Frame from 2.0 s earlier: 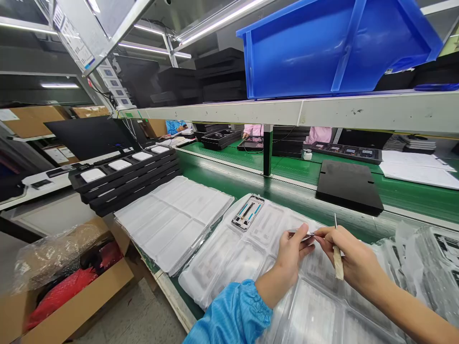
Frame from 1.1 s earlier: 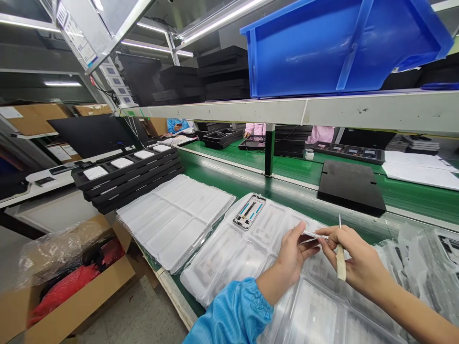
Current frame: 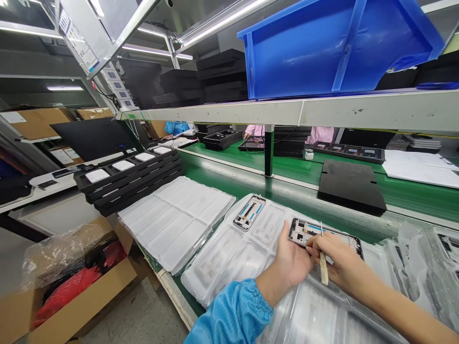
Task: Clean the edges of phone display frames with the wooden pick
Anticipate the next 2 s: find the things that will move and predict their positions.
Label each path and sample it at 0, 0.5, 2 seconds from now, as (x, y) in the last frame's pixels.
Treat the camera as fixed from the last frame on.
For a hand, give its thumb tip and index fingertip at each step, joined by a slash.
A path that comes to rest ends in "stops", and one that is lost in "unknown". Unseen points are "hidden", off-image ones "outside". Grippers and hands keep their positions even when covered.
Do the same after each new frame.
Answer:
wooden pick: (323, 262) (334, 243) (322, 258)
right hand: (313, 249)/(320, 261) (319, 240)/(321, 261) (313, 256)/(303, 257)

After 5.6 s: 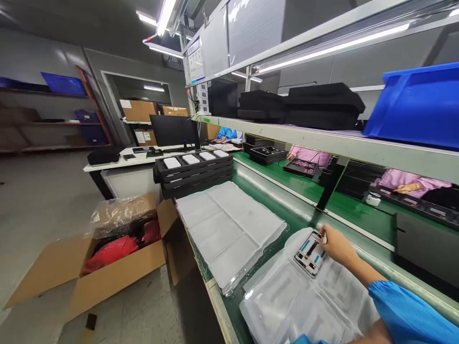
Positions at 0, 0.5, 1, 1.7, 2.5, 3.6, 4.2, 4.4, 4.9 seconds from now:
wooden pick: (323, 232) (318, 238) (341, 225) hidden hidden outside outside outside outside
phone display frame with blue strips: (312, 252) (311, 254) (317, 248) outside (424, 317) outside (451, 336) (458, 337) (428, 328)
right hand: (326, 239)/(320, 238) (315, 235)/(315, 236) (324, 222)/(330, 223) outside outside outside outside outside outside

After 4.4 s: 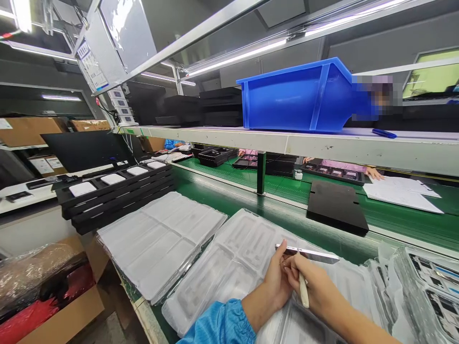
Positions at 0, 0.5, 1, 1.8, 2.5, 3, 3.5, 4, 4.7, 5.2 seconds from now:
wooden pick: (303, 287) (315, 261) (312, 261) (310, 264) (307, 266) (306, 268) (304, 269) (307, 266) (305, 267) (302, 267)
phone display frame with blue strips: (308, 253) (293, 256) stops
left hand: (286, 239)/(297, 258) (289, 243)/(292, 250) (289, 242)/(293, 251) (289, 242)/(294, 251) (284, 240)/(292, 251) stops
right hand: (289, 270)/(297, 280) (301, 253)/(303, 256) (300, 252)/(299, 254) (300, 254)/(295, 254) (307, 257)/(293, 255) (304, 257)/(293, 255) stops

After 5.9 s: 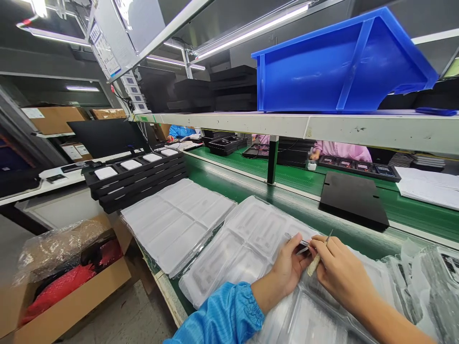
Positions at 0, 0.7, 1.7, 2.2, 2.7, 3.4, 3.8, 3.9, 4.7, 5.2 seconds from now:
wooden pick: (316, 260) (317, 259) (311, 267) (333, 256) (320, 254) (311, 255) (311, 258) (313, 256) (310, 263) (311, 260)
phone display frame with blue strips: (305, 245) (305, 244) (319, 249) (315, 247) stops
left hand: (299, 235)/(302, 240) (299, 234)/(302, 241) (284, 225)/(306, 237) (280, 229)/(304, 235) stops
right hand: (326, 253)/(311, 251) (317, 251)/(308, 248) (307, 256)/(301, 257) (313, 244)/(311, 260) (302, 253)/(295, 254) (304, 258)/(299, 259) (305, 258)/(298, 259) (305, 259)/(299, 259) (310, 264)/(298, 265) (306, 263)/(297, 263)

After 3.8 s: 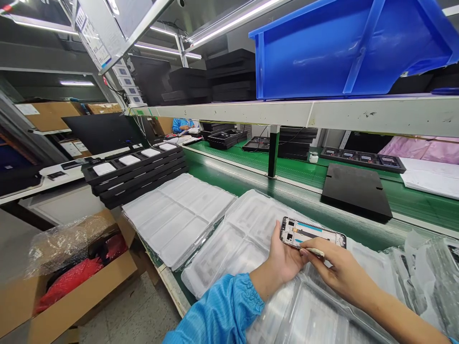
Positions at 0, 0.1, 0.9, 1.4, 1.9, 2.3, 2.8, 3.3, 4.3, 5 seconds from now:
wooden pick: (313, 251) (315, 250) (312, 256) (313, 253) (315, 260) (314, 263) (314, 260) (316, 253) (315, 263) (315, 260)
right hand: (307, 251)/(300, 252) (307, 252)/(300, 252) (312, 258)/(300, 258) (308, 256)/(298, 256) (311, 260)/(298, 259) (313, 260)/(300, 259) (312, 258)/(298, 259) (308, 256)/(301, 258) (312, 261)/(298, 259) (312, 259)/(298, 257)

